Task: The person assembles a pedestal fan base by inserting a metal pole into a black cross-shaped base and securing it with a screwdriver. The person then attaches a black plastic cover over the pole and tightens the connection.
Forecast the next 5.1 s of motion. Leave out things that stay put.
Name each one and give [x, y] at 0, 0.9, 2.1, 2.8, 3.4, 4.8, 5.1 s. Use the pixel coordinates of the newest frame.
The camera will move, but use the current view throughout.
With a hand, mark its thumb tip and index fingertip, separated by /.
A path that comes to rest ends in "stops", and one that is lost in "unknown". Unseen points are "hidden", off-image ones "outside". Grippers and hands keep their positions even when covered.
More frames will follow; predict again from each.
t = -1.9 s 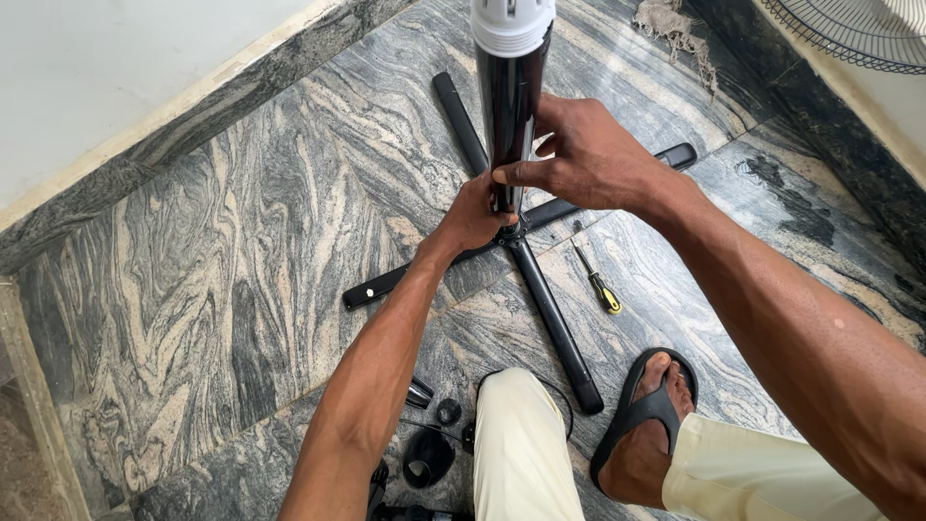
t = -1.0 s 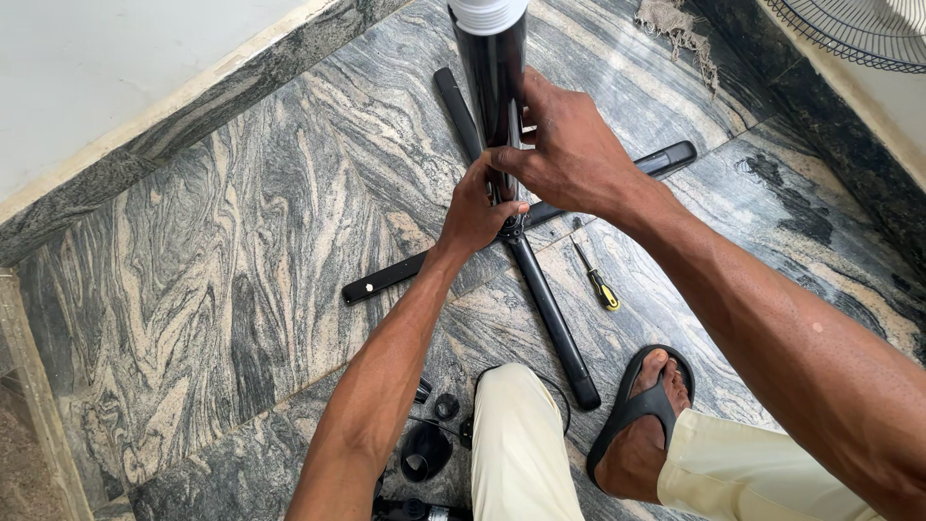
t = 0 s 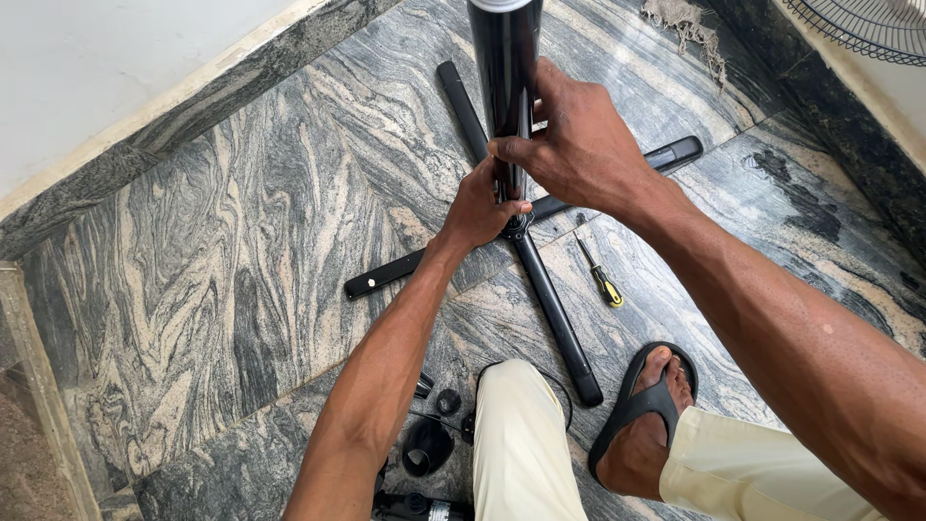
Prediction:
black metal pole with white threaded collar: [509, 84] [513, 81] [514, 79] [515, 81] [516, 78] [529, 80] [533, 80]
left hand: [532, 207]/[514, 183] [530, 209]/[516, 174] [529, 202]/[519, 162] [529, 199]/[518, 157] [541, 185]/[518, 137] [547, 157]/[539, 145] [550, 158]/[541, 145]
right hand: [495, 148]/[506, 77] [500, 138]/[519, 83] [504, 135]/[510, 71] [504, 134]/[513, 77] [508, 139]/[513, 80] [558, 230]/[563, 225] [542, 224]/[544, 221]

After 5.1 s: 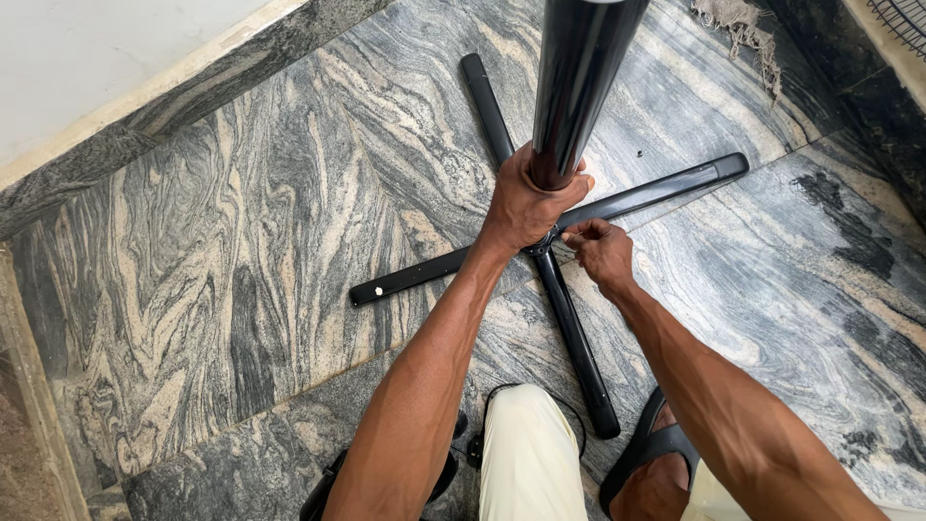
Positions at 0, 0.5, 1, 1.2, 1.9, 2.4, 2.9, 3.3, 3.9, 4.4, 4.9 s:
yellow and black screwdriver: [622, 287] [622, 287] [622, 287] [622, 287] [622, 287] [622, 287] [622, 287] [622, 288] [595, 252] [577, 246] [574, 246]
right hand: [567, 239]/[569, 236] [561, 235]/[563, 234] [566, 231]/[564, 228] [563, 238]/[562, 234] [548, 251]/[551, 251] [547, 253]/[552, 252] [567, 248]/[563, 246] [620, 295]/[631, 285] [578, 262]/[582, 253] [568, 260]/[564, 252] [569, 260]/[559, 251]

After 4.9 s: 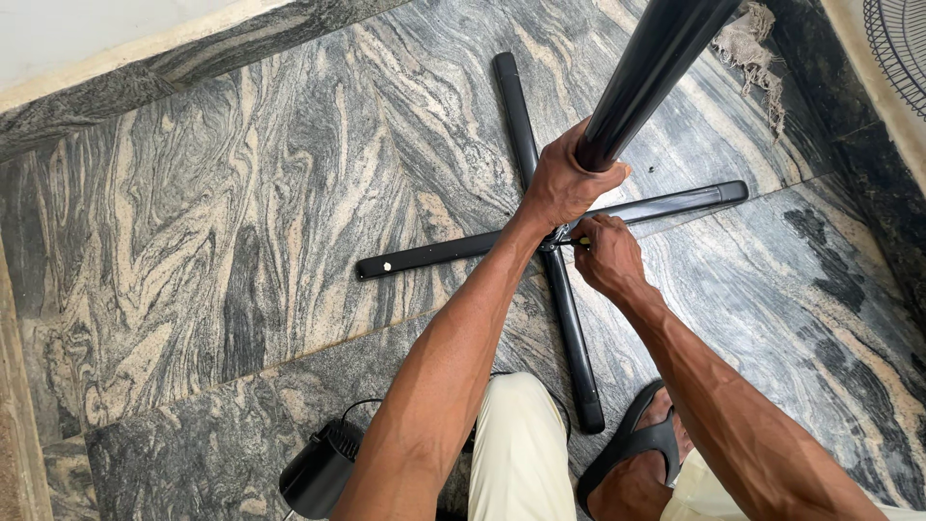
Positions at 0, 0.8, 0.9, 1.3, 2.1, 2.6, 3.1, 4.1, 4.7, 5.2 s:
black metal pole with white threaded collar: [641, 81] [645, 80] [644, 79] [645, 80] [647, 79] [646, 79] [651, 72] [652, 75] [658, 69] [658, 69]
right hand: [585, 249]/[576, 240] [587, 249]/[578, 239] [587, 249]/[578, 239] [580, 244]/[578, 236] [577, 242]/[579, 236] [572, 232]/[585, 218] [578, 236]/[581, 224] [575, 229]/[584, 211] [574, 234]/[585, 218] [573, 234]/[585, 220]

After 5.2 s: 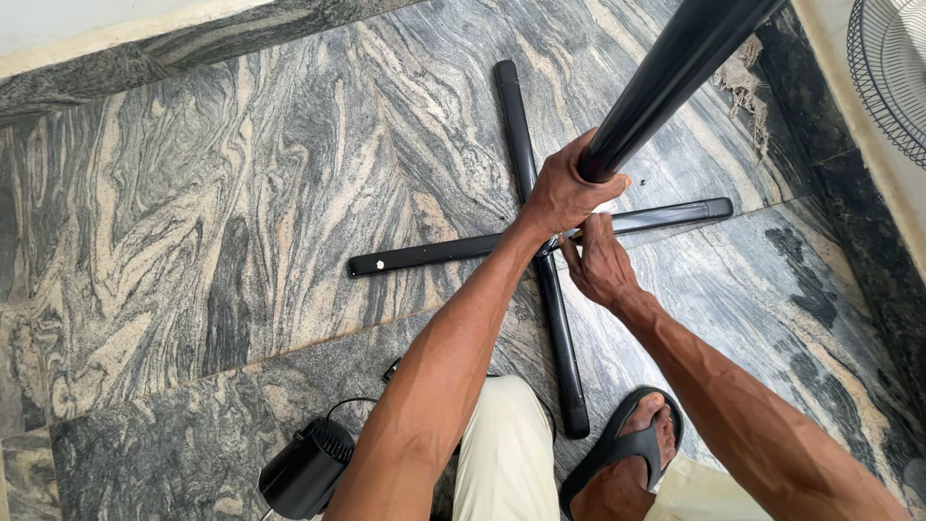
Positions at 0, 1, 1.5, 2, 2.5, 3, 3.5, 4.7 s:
black metal pole with white threaded collar: [660, 87] [660, 86] [649, 90] [642, 97] [642, 98] [641, 91] stops

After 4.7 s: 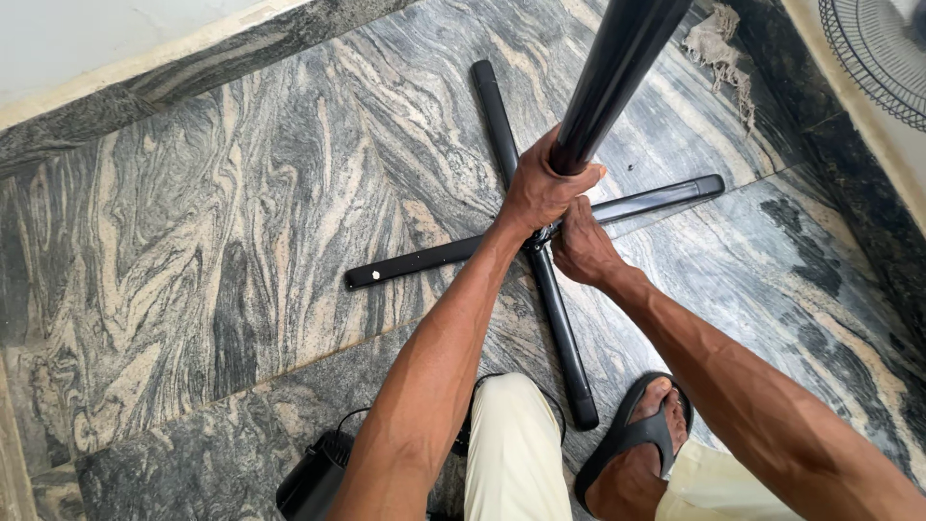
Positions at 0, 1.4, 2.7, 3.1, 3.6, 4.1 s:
black metal pole with white threaded collar: [605, 82] [622, 91] [629, 97] [602, 95] [597, 97] [596, 74]
yellow and black screwdriver: hidden hidden hidden hidden [586, 225] [620, 206]
right hand: [550, 235]/[564, 208] [550, 232]/[552, 197] [548, 237]/[547, 209] [548, 235]/[557, 204] [570, 223]/[587, 221] [612, 209]/[608, 205]

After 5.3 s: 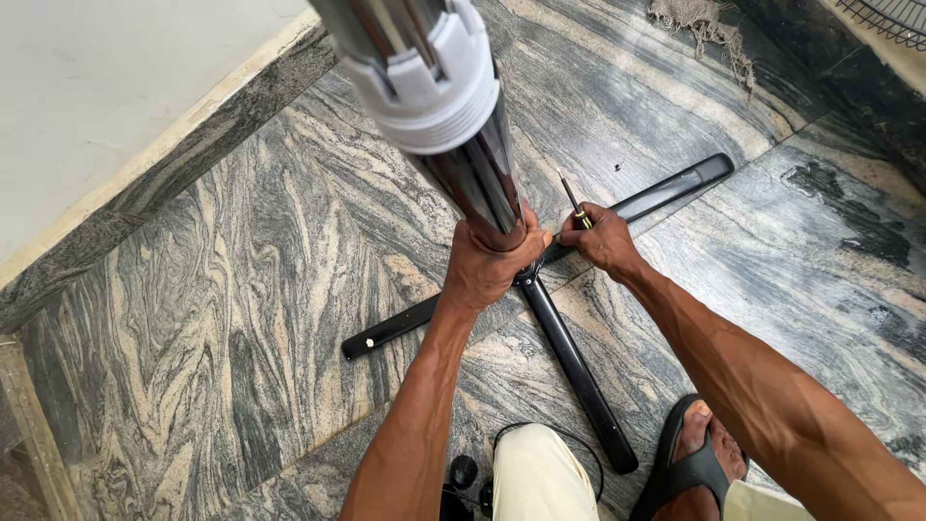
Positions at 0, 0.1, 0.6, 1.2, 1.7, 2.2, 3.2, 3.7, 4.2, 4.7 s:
black metal pole with white threaded collar: [466, 162] [472, 153] [495, 147] [523, 141] [529, 136] [525, 136] [531, 134] stops
yellow and black screwdriver: [580, 214] [579, 220] [561, 231] hidden hidden hidden [576, 242] [569, 242] [571, 237] hidden
left hand: [546, 233]/[537, 237] [546, 231]/[536, 240] [548, 234]/[534, 237] [552, 235]/[536, 232] [552, 235]/[538, 222] [551, 235]/[537, 222] [548, 246]/[533, 229] [548, 246]/[535, 221] [548, 244]/[535, 222] [549, 244]/[538, 212]
right hand: [560, 239]/[565, 233] [557, 245]/[562, 240] [546, 254]/[550, 253] [543, 240]/[551, 257] [544, 241]/[556, 259] [553, 250]/[559, 255] [587, 246]/[572, 243] [575, 249]/[573, 245] [552, 243]/[566, 239] [555, 242]/[549, 226]

